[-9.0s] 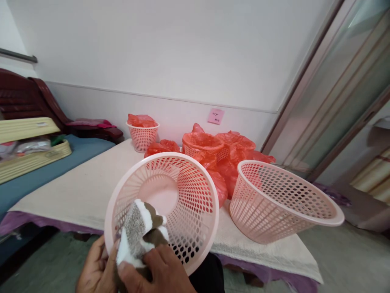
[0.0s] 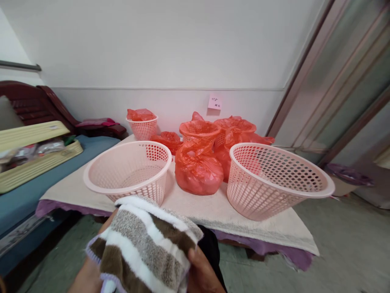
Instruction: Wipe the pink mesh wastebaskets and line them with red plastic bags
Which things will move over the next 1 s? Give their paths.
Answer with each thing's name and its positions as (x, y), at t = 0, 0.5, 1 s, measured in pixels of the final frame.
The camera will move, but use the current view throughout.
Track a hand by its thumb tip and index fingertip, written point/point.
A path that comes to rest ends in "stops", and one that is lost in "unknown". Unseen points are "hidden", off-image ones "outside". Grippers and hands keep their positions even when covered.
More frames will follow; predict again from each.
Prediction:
brown and white striped towel: (146, 246) (165, 245) (197, 214)
right hand: (192, 249)/(176, 233) (201, 231)/(183, 231) (209, 200)/(196, 199)

